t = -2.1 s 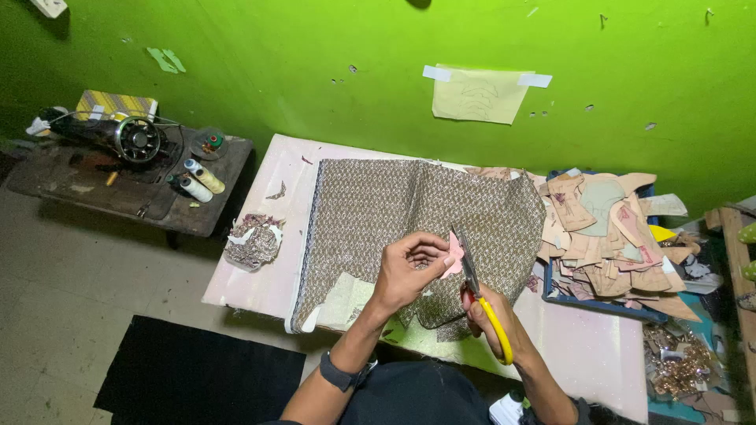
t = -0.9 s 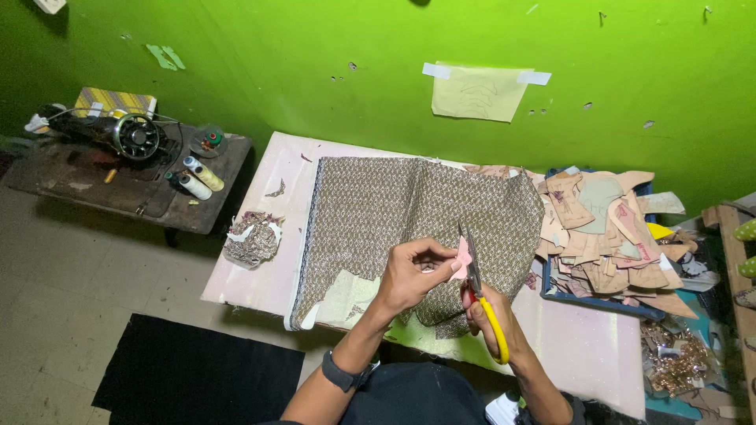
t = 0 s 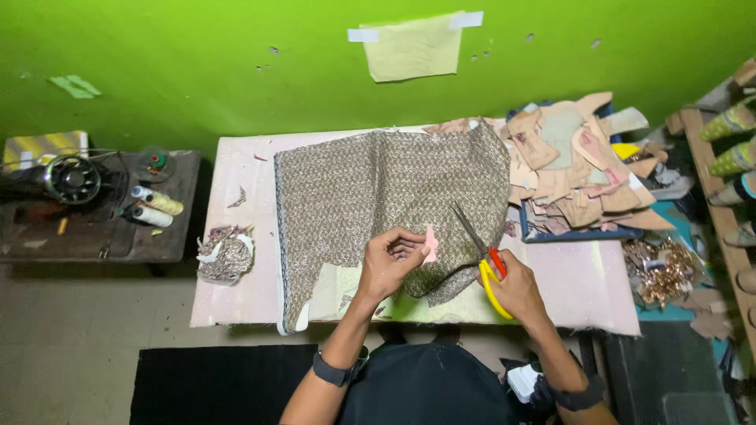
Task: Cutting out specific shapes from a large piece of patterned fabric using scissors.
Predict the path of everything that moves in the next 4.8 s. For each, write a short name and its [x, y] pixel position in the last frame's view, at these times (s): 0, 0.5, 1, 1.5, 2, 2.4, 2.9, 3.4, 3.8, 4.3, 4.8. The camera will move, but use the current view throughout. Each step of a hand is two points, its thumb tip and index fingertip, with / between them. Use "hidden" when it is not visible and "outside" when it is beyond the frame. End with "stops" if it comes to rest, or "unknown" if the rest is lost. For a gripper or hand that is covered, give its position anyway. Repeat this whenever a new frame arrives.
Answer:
scissors with red and yellow handles: [486, 256] [517, 282] [533, 283] [515, 293] stops
small pink template: [430, 246] [460, 257] [490, 268] [497, 281] [448, 302] hidden hidden hidden hidden hidden hidden
small wing-shaped fabric cutout: hidden hidden hidden [476, 278] [424, 312] [327, 385] outside [141, 378] [126, 314] [138, 282] [137, 256]
left hand: [427, 249]/[424, 241] [455, 260]/[455, 253] [481, 272]/[484, 265] [494, 282]/[486, 274] [415, 315]/[412, 309] [307, 398]/[305, 379] outside [99, 401]/[111, 396] [107, 329]/[118, 322] [128, 292]/[134, 290] [127, 259]/[129, 257]
right hand: [476, 273]/[494, 261] [522, 295]/[537, 278] [543, 291]/[557, 283] [514, 283]/[506, 269] [460, 285]/[455, 283] [350, 379]/[351, 366] outside [148, 366]/[158, 366] [131, 307]/[138, 308] [145, 276]/[148, 277] [143, 250]/[144, 254]

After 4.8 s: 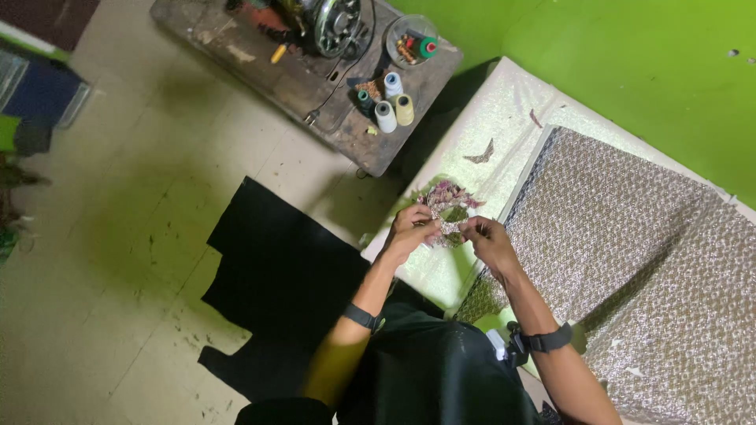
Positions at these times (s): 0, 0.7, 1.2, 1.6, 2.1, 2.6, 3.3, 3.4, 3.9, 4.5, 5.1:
small wing-shaped fabric cutout: [450, 227] [451, 192] hidden hidden hidden hidden hidden hidden hidden hidden hidden
pile of patterned fabric cutouts: [446, 209] [446, 209] [441, 220] [445, 208] [446, 205] [447, 203] [446, 199] [445, 199] [446, 200] [447, 199] [447, 193]
left hand: [437, 223]/[433, 215] [442, 183]/[433, 174] [433, 223]/[416, 183] [436, 209]/[422, 185] [432, 206]/[420, 180] [431, 196]/[422, 175] [431, 172]/[435, 177] [431, 174]/[432, 176] [434, 206]/[441, 172] [421, 223]/[415, 198] [423, 209]/[418, 198]
right hand: [464, 229]/[459, 231] [465, 196]/[473, 202] [452, 235]/[474, 225] [454, 216]/[471, 209] [465, 213]/[476, 211] [471, 211]/[477, 210] [458, 192]/[461, 191] [452, 193]/[457, 190] [457, 207]/[469, 194] [437, 218]/[433, 199] [450, 205]/[449, 203]

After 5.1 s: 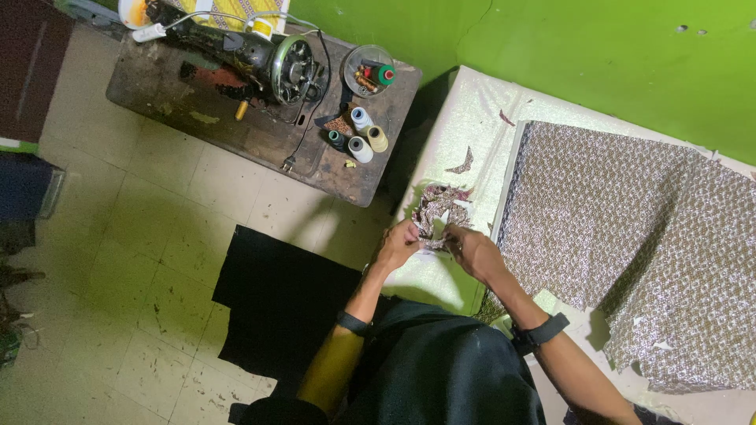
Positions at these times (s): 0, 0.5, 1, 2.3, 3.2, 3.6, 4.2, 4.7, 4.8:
small pink template: hidden hidden hidden [617, 399] outside outside outside outside outside
large patterned fabric sheet: [640, 248] [640, 248] [640, 248] [640, 248] [640, 248] [640, 248] [664, 257] [688, 265] [689, 261]
pile of patterned fabric cutouts: [441, 217] [443, 210] [444, 209] [432, 197] stops
left hand: [421, 245]/[414, 235] [425, 225]/[433, 217] [433, 233]/[442, 217] [607, 388]/[608, 381] outside [653, 380]/[624, 360] [656, 359]/[634, 351] [699, 377]/[686, 374] [696, 376]/[687, 370]
right hand: [447, 242]/[445, 239] [453, 232]/[450, 214] [447, 235]/[459, 209] [640, 402]/[636, 392] outside outside outside outside outside

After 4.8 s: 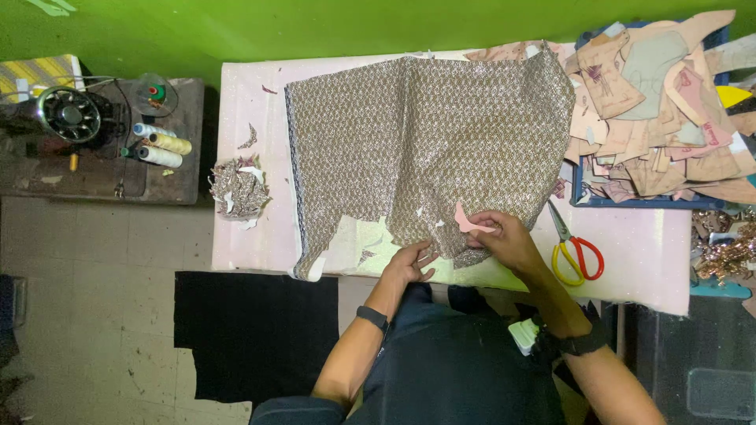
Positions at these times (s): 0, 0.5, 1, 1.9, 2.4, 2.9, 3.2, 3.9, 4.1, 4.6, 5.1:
small pink template: [468, 223] [484, 264] [444, 292] [453, 233] [487, 230] [467, 247] [463, 247] [457, 245] stops
left hand: [429, 242]/[428, 241] [411, 210]/[422, 209] [426, 184]/[440, 186] [465, 273]/[456, 229] [452, 230]/[460, 223] [441, 224]/[449, 231] [436, 222]/[455, 228] [429, 223]/[447, 234] [429, 224]/[451, 232] [445, 243]/[444, 236] [450, 241]/[451, 233]
right hand: [474, 232]/[470, 221] [494, 270]/[492, 263] [459, 285]/[452, 282] [469, 240]/[466, 226] [491, 239]/[491, 227] [485, 249]/[481, 242] [478, 247]/[475, 241] [471, 250]/[472, 251] [470, 254]/[470, 251] [470, 251]/[469, 247] [476, 242]/[483, 229]

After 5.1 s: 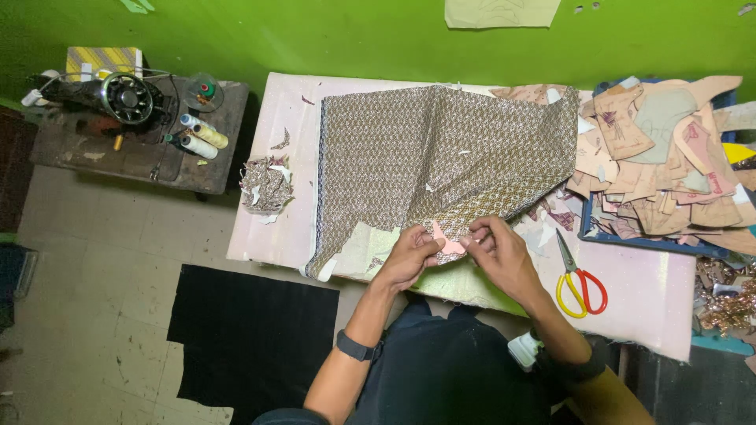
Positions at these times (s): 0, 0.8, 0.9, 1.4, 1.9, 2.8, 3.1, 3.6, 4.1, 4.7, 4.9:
left hand: [442, 242]/[444, 234] [448, 245]/[444, 238] [448, 246]/[444, 237] [446, 242]/[439, 231] [444, 239]/[439, 222] [449, 239]/[439, 226] [448, 238]/[435, 229] [441, 226]/[440, 225] [443, 232]/[442, 216] [451, 239]/[439, 214] [451, 240]/[439, 216]
right hand: [464, 241]/[473, 231] [463, 247]/[470, 243] [463, 248]/[471, 243] [474, 239]/[482, 262] [483, 237]/[490, 232] [476, 230]/[487, 221] stops

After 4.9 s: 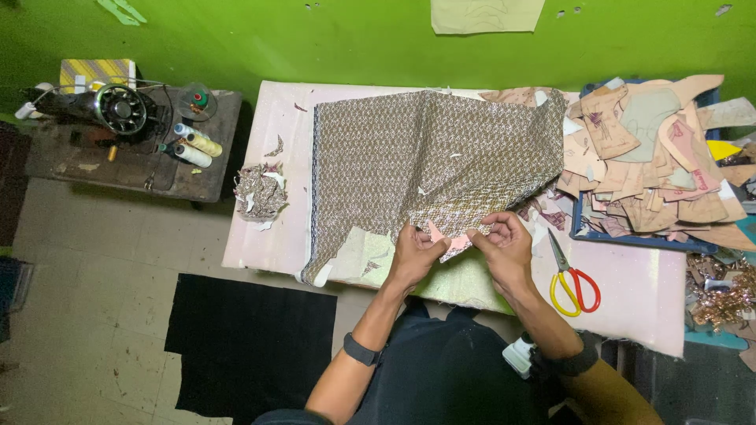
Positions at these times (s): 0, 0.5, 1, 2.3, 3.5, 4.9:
scissors with red and yellow handles: [565, 273] [565, 273] [565, 273] [562, 265] [528, 292] [494, 268]
small pink template: [446, 241] [447, 239] [448, 240] [442, 240] [452, 233] [468, 230]
left hand: [447, 240]/[435, 217] [452, 238]/[444, 224] [452, 240]/[447, 224] [443, 240]/[430, 225] [450, 234]/[436, 219] [472, 231]/[454, 217]
right hand: [470, 232]/[482, 221] [471, 233]/[484, 219] [471, 232]/[484, 220] [563, 285]/[575, 271] [545, 283]/[522, 323] [502, 269]/[474, 288]

